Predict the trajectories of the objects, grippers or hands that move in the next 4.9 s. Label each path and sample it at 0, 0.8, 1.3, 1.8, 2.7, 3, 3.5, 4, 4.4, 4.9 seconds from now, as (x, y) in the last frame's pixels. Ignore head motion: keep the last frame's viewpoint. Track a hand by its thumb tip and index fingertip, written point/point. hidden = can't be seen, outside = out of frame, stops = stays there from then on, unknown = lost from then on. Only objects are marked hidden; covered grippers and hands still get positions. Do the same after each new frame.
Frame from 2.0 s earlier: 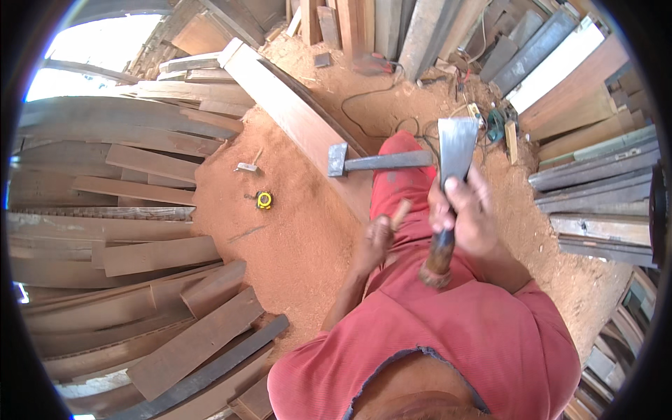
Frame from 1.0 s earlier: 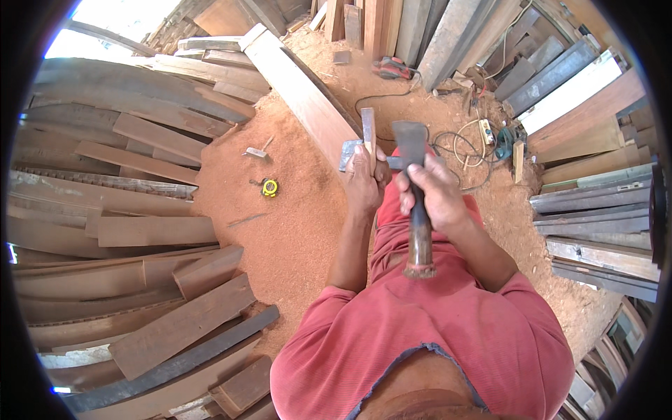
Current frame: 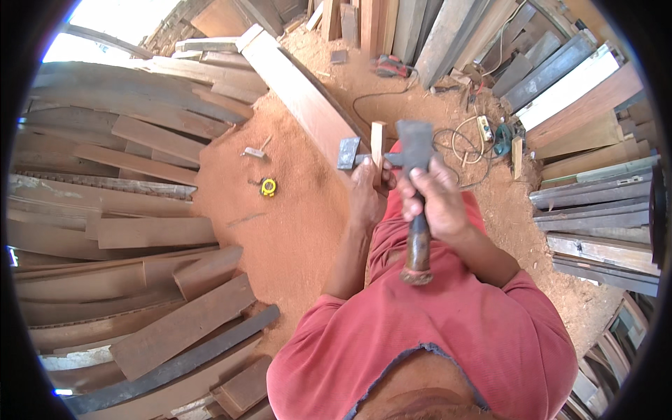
wide chisel with wooden handle: (417, 204) (412, 213) (442, 218) (403, 229) (406, 224) (428, 218) (404, 220) (431, 215) (407, 228) (412, 223)
small wooden peg: (377, 150) (380, 151) (407, 203) (388, 135) (394, 137) (404, 178) (393, 130) (395, 179) (394, 138) (393, 140)
left hand: (368, 158)/(385, 164) (373, 158)/(384, 160) (392, 209)/(403, 220) (373, 153)/(386, 149) (376, 149)/(395, 151) (388, 185)/(401, 198) (378, 143)/(393, 147) (386, 184)/(400, 190) (376, 149)/(392, 155) (382, 154)/(397, 158)
right hand: (416, 168)/(412, 169) (408, 182)/(404, 178) (443, 196)/(432, 189) (394, 199)/(385, 199) (399, 194)/(393, 193) (425, 195)/(419, 194) (399, 189)/(392, 187) (431, 185)/(424, 182) (400, 200)/(394, 199) (407, 192)/(402, 192)

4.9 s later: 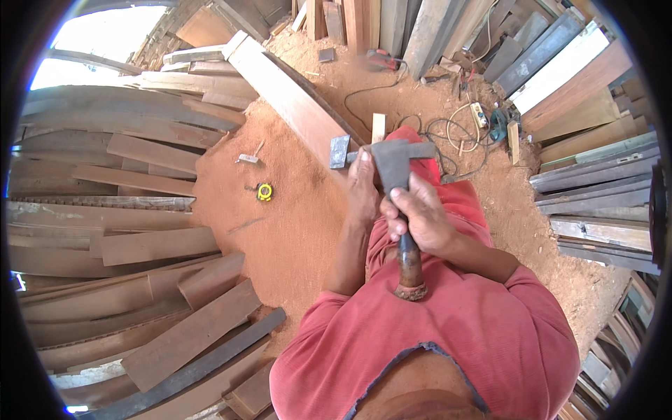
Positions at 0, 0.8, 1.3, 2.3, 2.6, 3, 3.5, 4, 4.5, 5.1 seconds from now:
wide chisel with wooden handle: (402, 220) (401, 222) (449, 205) (438, 186) (429, 184) (412, 186) (389, 230) (423, 213) (380, 226) (428, 210)
small wooden peg: (378, 136) (387, 139) (378, 197) (399, 179) (380, 157) (340, 139) (364, 144) (393, 197) (367, 129) (381, 191)
left hand: (368, 152)/(384, 155) (372, 158)/(384, 150) (370, 204)/(380, 211) (395, 188)/(392, 181) (383, 163)/(376, 149) (336, 155)/(359, 146) (349, 168)/(367, 157) (377, 205)/(389, 215) (348, 137)/(370, 154) (367, 198)/(382, 210)
right hand: (395, 189)/(390, 190) (391, 195)/(384, 194) (452, 174)/(448, 174) (427, 155)/(429, 156) (416, 160)/(417, 152) (411, 149)/(401, 150) (378, 202)/(370, 201) (426, 179)/(416, 178) (370, 196)/(367, 198) (427, 177)/(422, 175)

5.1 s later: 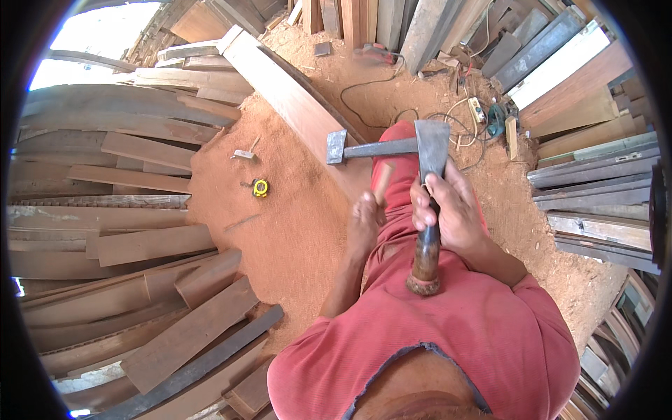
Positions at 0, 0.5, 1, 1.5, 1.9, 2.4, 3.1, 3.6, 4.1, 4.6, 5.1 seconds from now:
wide chisel with wooden handle: (430, 207) (399, 225) (449, 195) (402, 222) (391, 217) (406, 222) (417, 168) (383, 220) (398, 225) (382, 221) (394, 229)
small wooden peg: (381, 187) (379, 141) (367, 200) (375, 157) (366, 137) (379, 177) (389, 182) (365, 128) (376, 140) (366, 124) (370, 137)
left hand: (367, 194)/(382, 206) (360, 171)/(381, 167) (354, 205)/(366, 220) (355, 170)/(380, 165) (344, 151)/(366, 153) (365, 178)/(382, 186) (370, 178)/(395, 197) (345, 140)/(369, 149) (361, 164)/(381, 167) (353, 140)/(369, 148) (353, 159)/(372, 160)
right hand: (430, 173)/(425, 171) (391, 198)/(385, 199) (454, 159)/(449, 165) (397, 194)/(392, 193) (382, 185)/(377, 185) (404, 192)/(397, 187) (396, 153)/(397, 134) (372, 185)/(366, 184) (394, 192)/(386, 188) (371, 187)/(366, 186) (387, 197)/(379, 199)

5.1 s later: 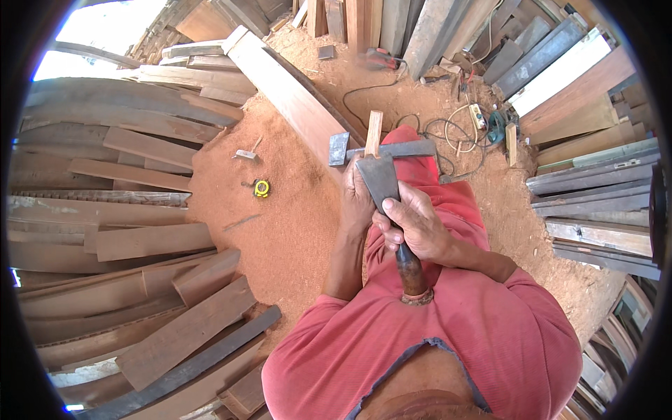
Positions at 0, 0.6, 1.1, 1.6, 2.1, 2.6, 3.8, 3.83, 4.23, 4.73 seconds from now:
wide chisel with wooden handle: (396, 230) (401, 223) (431, 176) (426, 164) (393, 221) (410, 200) (455, 202) (463, 191) (432, 160) (427, 157)
small wooden peg: (373, 140) (388, 143) (392, 174) (393, 179) (380, 143) (372, 156) (389, 226) (385, 223) (398, 164) (384, 146)
left hand: (356, 162)/(374, 163) (370, 168)/(387, 163) (383, 187)/(389, 189) (383, 179)/(399, 188) (366, 169)/(379, 161) (367, 166)/(377, 164) (383, 219)/(386, 215) (383, 220)/(385, 217) (389, 175)/(400, 178) (371, 155)/(393, 164)
right hand: (389, 199)/(381, 200) (394, 192)/(381, 192) (414, 156)/(421, 143) (410, 144)/(413, 133) (384, 192)/(376, 192) (410, 163)/(401, 161) (460, 172)/(450, 163) (460, 167)/(451, 158) (409, 148)/(418, 131) (415, 126)/(416, 128)

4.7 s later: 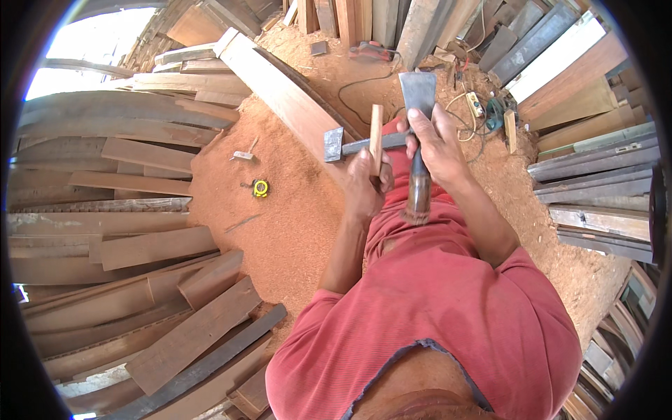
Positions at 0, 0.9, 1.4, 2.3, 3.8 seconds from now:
wide chisel with wooden handle: (420, 149) (389, 223) (397, 201) (413, 171) (392, 203)
small wooden peg: (376, 140) (367, 131) (369, 132) (387, 182) (353, 151)
left hand: (363, 150)/(386, 158) (355, 165)/(372, 162) (352, 151)/(377, 153) (367, 177)/(395, 192) (336, 161)/(360, 163)
right hand: (405, 118)/(407, 119) (383, 191)/(374, 192) (390, 168)/(381, 163) (393, 150)/(397, 142) (388, 169)/(382, 167)

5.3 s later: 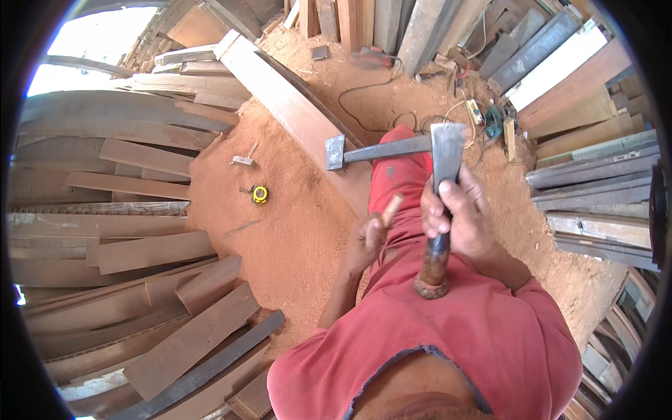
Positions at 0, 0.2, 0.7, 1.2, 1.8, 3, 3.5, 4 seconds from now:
wide chisel with wooden handle: (441, 211) (418, 205) (442, 202) (387, 232) (454, 185) (413, 141) (434, 142) (453, 172)
small wooden peg: (388, 215) (363, 176) (362, 199) (366, 146) (368, 210) (348, 150) (420, 258) (484, 345)
left hand: (368, 212)/(385, 214) (351, 185)/(373, 184) (348, 201)/(373, 206) (348, 167)/(367, 163) (359, 215)/(366, 216) (337, 152)/(337, 145) (420, 257)/(412, 263) (484, 346)/(483, 349)
right hand: (439, 178)/(430, 170) (415, 173)/(409, 169) (441, 166)/(436, 164) (377, 205)/(369, 205) (451, 152)/(448, 147) (416, 154)/(416, 136) (409, 153)/(416, 149) (446, 181)/(447, 178)

